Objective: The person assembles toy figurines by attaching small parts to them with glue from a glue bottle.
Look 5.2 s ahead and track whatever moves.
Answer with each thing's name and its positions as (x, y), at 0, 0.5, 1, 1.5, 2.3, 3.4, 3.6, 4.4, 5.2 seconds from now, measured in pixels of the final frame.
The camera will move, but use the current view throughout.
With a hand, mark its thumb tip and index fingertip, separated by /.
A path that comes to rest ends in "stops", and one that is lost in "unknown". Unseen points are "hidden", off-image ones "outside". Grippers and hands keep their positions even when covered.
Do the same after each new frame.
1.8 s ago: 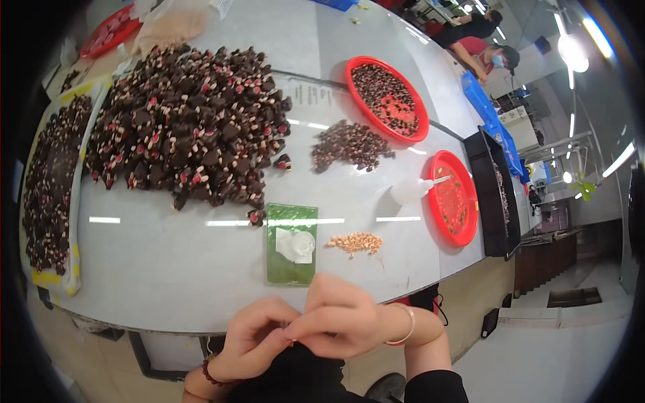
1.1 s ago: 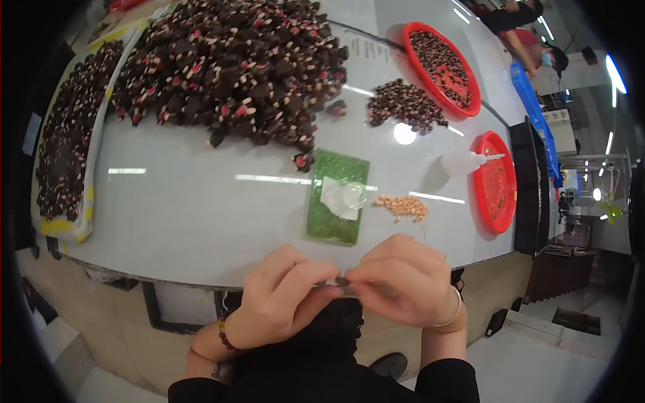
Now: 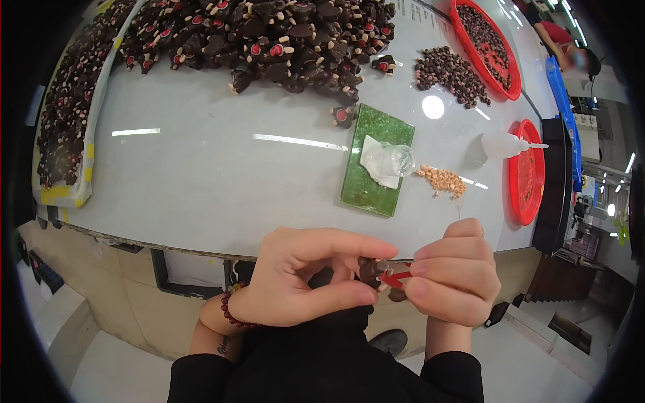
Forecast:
dark brown toy figurine with red badge: (373, 272) (374, 280) (322, 248) hidden hidden hidden hidden hidden hidden
dark brown toy figurine with red badge: (241, 80) (241, 80) (241, 80) (241, 80) hidden (366, 267) (365, 271) (374, 289) (341, 284)
small dark brown toy part: (398, 294) (385, 284) (330, 245) hidden hidden hidden hidden hidden hidden
tiny beige toy limb: hidden hidden hidden hidden hidden (413, 275) (415, 279) (389, 300) hidden
left hand: (368, 300)/(380, 248) (383, 291)/(391, 266) (335, 259)/(329, 233) (171, 79)/(169, 42) (361, 333)/(355, 321) (362, 285)/(365, 246) (371, 282)/(376, 246) (372, 304)/(383, 277) (334, 291)/(352, 282)
right hand: (398, 271)/(409, 279) (392, 277)/(393, 286) (395, 266)/(402, 270) (414, 247)/(421, 249) (441, 204)/(448, 197) (410, 272)/(416, 265) (405, 277)/(412, 271) (408, 277)/(420, 269) (437, 97)/(438, 87)

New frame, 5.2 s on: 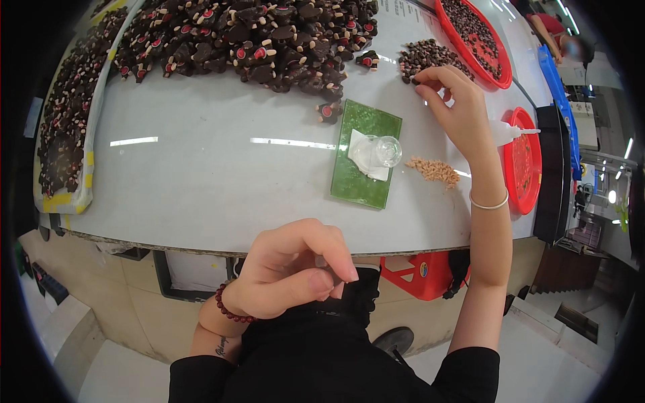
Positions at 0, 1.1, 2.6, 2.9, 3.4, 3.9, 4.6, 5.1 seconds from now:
dark brown toy figurine with red badge: (329, 274) (361, 249) (328, 232) (319, 234) (331, 234) (360, 259) (362, 265) (342, 260)
small dark brown toy part: (415, 81) (383, 261) (410, 197) (401, 158) (401, 156) (376, 279) (372, 270) (357, 261)
left hand: (323, 282)/(341, 273) (377, 266)/(371, 247) (358, 253)/(351, 205) (324, 256)/(335, 217) (329, 261)/(341, 212) (363, 291)/(364, 237) (372, 280)/(378, 249) (352, 273)/(357, 247)
right hand: (424, 88)/(425, 78) (386, 257)/(393, 245) (412, 199)/(419, 193) (412, 169)/(416, 164) (415, 171)/(419, 164) (387, 266)/(387, 267) (383, 265)/(383, 265) (374, 260)/(369, 260)

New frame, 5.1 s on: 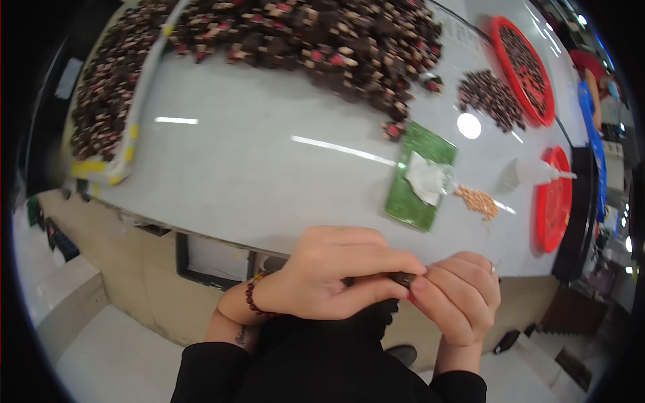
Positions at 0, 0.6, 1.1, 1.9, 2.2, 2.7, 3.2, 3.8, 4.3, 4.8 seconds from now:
dark brown toy figurine with red badge: (394, 131) (394, 131) (366, 147) (321, 175) (321, 184) (397, 279) (396, 270) (382, 257) (373, 284) (394, 268)
tiny beige toy limb: hidden hidden hidden hidden hidden hidden (426, 281) (433, 270) (442, 242) (449, 216)
left hand: (399, 290)/(410, 267) (199, 101)/(188, 53) (372, 171)/(405, 136) (324, 187)/(330, 169) (328, 192)/(324, 176) (411, 285)/(414, 286) (406, 271)/(418, 265) (393, 267)/(411, 255) (402, 294)/(400, 295) (388, 281)/(425, 263)
right hand: (421, 281)/(420, 281) (440, 270)/(447, 270) (471, 262)/(476, 266) (491, 222)/(496, 218) (482, 244)/(487, 242) (420, 284)/(432, 288) (423, 276)/(440, 270) (431, 270)/(445, 262) (412, 304)/(421, 299) (481, 243)/(492, 239)

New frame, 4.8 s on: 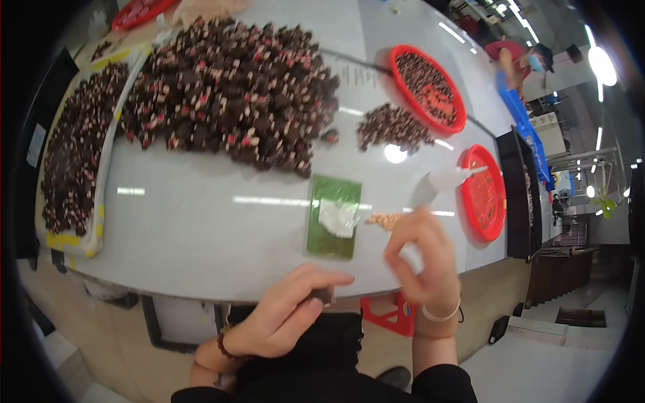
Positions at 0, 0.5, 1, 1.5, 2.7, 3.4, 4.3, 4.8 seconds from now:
dark brown toy figurine with red badge: (321, 295) (320, 302) (305, 291) (320, 292) (324, 315) (335, 301) (313, 284) (313, 288)
small dark brown toy part: hidden hidden hidden hidden hidden (349, 298) (362, 216) (357, 219)
tiny beige toy limb: (355, 242) (357, 222) (354, 283) (343, 296) hidden hidden hidden hidden
left hand: (317, 305)/(343, 284) (315, 314)/(325, 289) (288, 286)/(309, 274) (296, 284)/(327, 280) (320, 312)/(334, 311) (348, 305)/(338, 292) (320, 294)/(319, 273) (311, 299)/(318, 271)
right hand: (390, 255)/(393, 250) (371, 221)/(373, 216) (343, 271)/(348, 267) (330, 288)/(341, 287) (385, 150)/(385, 146) (352, 304)/(353, 299) (374, 223)/(374, 218) (370, 227)/(370, 222)

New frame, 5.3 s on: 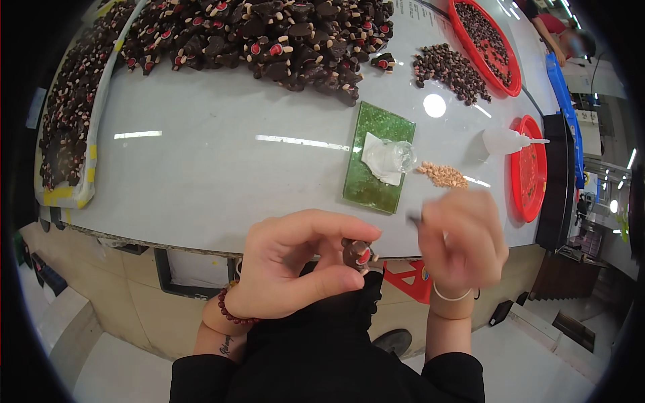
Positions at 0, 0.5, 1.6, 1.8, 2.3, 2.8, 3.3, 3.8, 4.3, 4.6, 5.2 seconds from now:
dark brown toy figurine with red badge: (358, 254) (373, 272) (368, 270) (376, 278) (347, 263) (180, 232) hidden hidden hidden hidden hidden
dark brown toy figurine with red badge: hidden hidden hidden hidden hidden hidden hidden hidden (234, 113) (214, 122) (207, 212)
small dark brown toy part: (414, 219) (383, 284) (377, 273) (383, 281) hidden hidden hidden hidden hidden hidden hidden
left hand: (359, 282)/(364, 230) (371, 299)/(375, 252) (375, 280)/(385, 255) (380, 288)/(390, 262) (359, 270)/(363, 250) (218, 235)/(205, 209) (57, 112)/(51, 100) (280, 113)/(293, 68) (246, 130)/(245, 80) (222, 134)/(225, 101) (185, 197)/(192, 183)
right hand: (418, 213)/(427, 213) (395, 269)/(393, 278) (388, 265)/(391, 261) (395, 269)/(400, 266) (389, 266)/(395, 266) (412, 240)/(422, 242) (418, 222)/(426, 221) (413, 225)/(419, 221) stops

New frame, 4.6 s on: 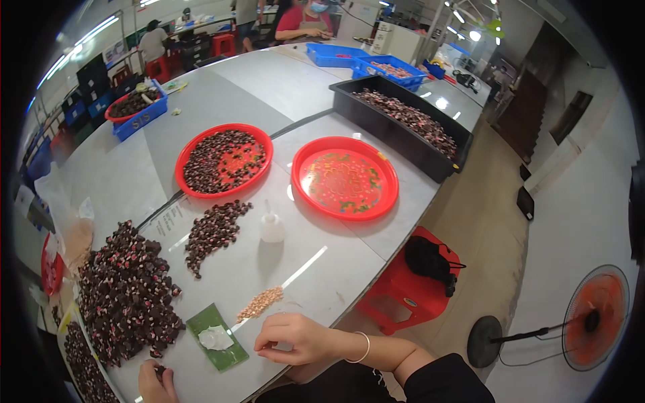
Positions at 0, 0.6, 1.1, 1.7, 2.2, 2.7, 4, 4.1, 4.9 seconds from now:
dark brown toy figurine with red badge: (160, 372) outside (178, 398) (181, 400) (179, 394) hidden (204, 398) stops
translucent white glue bottle: (271, 228) (271, 228) (271, 228) (271, 228) (271, 228) (271, 228) (234, 294) (232, 296) (223, 300)
left hand: (168, 374)/(155, 360) outside/(167, 402) outside/(171, 384) outside/(180, 388) (175, 398)/(173, 387) unknown
right hand: (265, 351)/(262, 348) (269, 349)/(264, 346) (270, 348)/(265, 345) (270, 349)/(265, 346) (269, 347)/(265, 345) (270, 346)/(266, 344) (259, 286)/(221, 282) (258, 285)/(220, 283) (240, 288)/(212, 291)

